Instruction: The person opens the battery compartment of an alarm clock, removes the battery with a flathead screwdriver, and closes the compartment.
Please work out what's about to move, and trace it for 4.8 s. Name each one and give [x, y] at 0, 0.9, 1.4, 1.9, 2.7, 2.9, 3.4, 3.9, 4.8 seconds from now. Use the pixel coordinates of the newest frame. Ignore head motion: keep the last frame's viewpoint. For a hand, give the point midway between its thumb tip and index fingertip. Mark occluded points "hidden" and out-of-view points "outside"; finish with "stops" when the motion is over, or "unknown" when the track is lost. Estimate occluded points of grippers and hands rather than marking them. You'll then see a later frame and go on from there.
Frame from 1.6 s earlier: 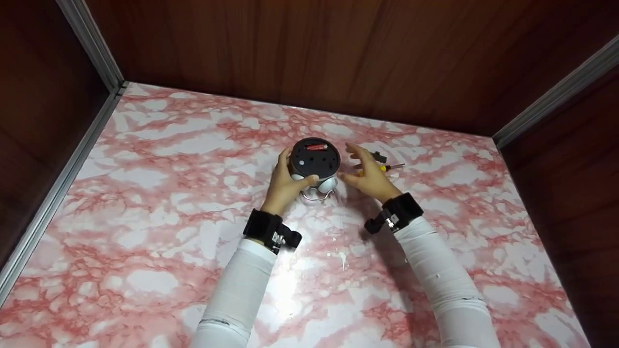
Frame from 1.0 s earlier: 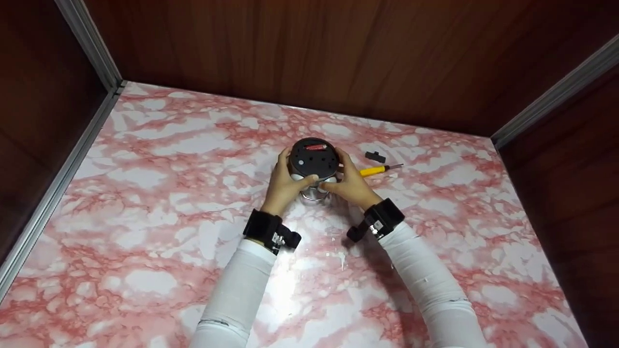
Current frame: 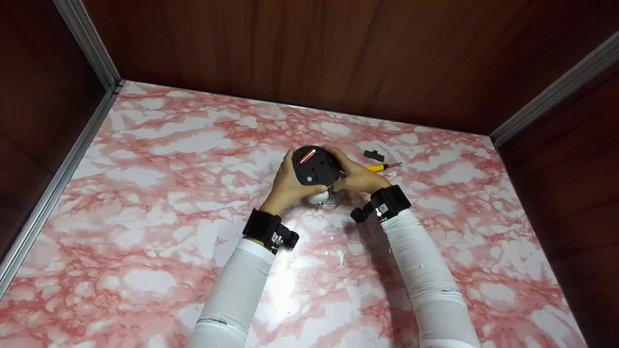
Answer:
right hand: [333, 165] [329, 154] [313, 153] [309, 154] [308, 151] [307, 151] [312, 150] [312, 152] [318, 150]

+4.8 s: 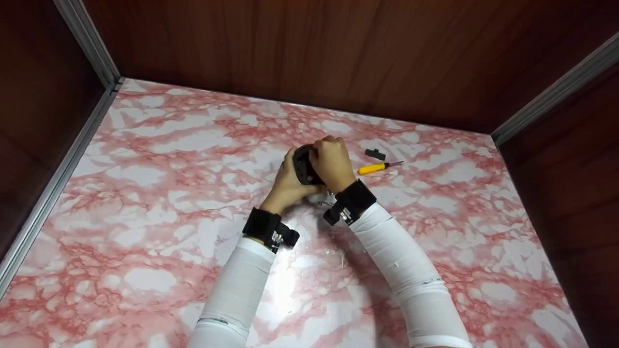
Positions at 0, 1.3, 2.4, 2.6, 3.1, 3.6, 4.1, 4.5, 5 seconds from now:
right hand: [319, 149] [373, 153] [406, 157] [413, 155] [417, 157] stops

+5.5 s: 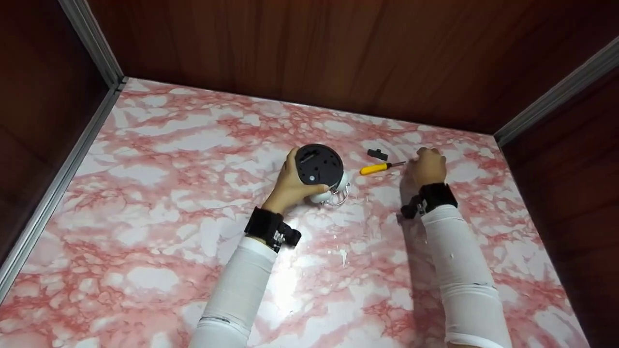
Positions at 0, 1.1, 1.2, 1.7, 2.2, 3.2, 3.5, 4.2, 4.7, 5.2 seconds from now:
right hand: [419, 155] [382, 159] [373, 162] [346, 181] [338, 186] [329, 195] [327, 196] [334, 193] [350, 179] [376, 156]

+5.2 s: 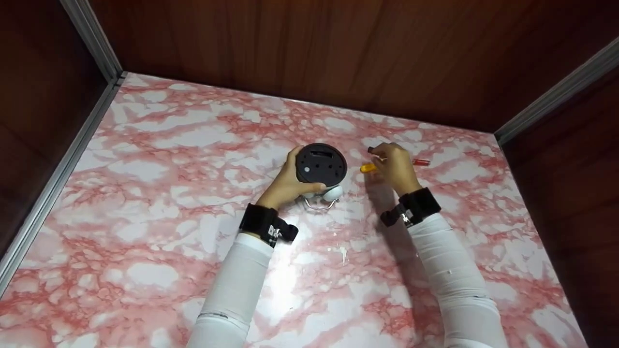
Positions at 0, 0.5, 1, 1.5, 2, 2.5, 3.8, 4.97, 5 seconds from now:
black battery cover: [374, 151] [374, 151] [376, 150] [374, 150] [374, 150] [373, 150] [341, 141] [320, 149] [320, 149]
right hand: [376, 154] [382, 145] [379, 149] [378, 148] [380, 145] [378, 146] [344, 136] [325, 144] [325, 144]

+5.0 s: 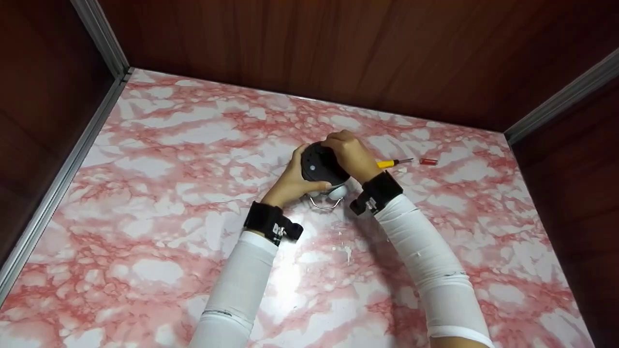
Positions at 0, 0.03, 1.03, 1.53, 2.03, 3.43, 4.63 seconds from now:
right hand: [331, 142] [331, 143] [331, 145] [330, 147] [329, 149] [334, 160] [346, 169]

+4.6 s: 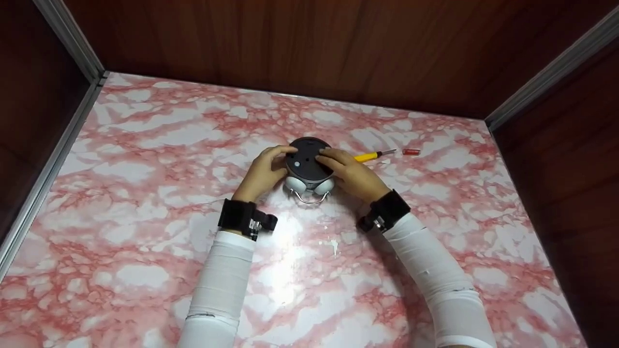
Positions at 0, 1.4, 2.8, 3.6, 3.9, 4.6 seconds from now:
white twin-bell alarm clock: [309, 164] [315, 171] [322, 162] [318, 160] stops
right hand: [329, 164] [337, 167] [350, 153] [344, 154] stops

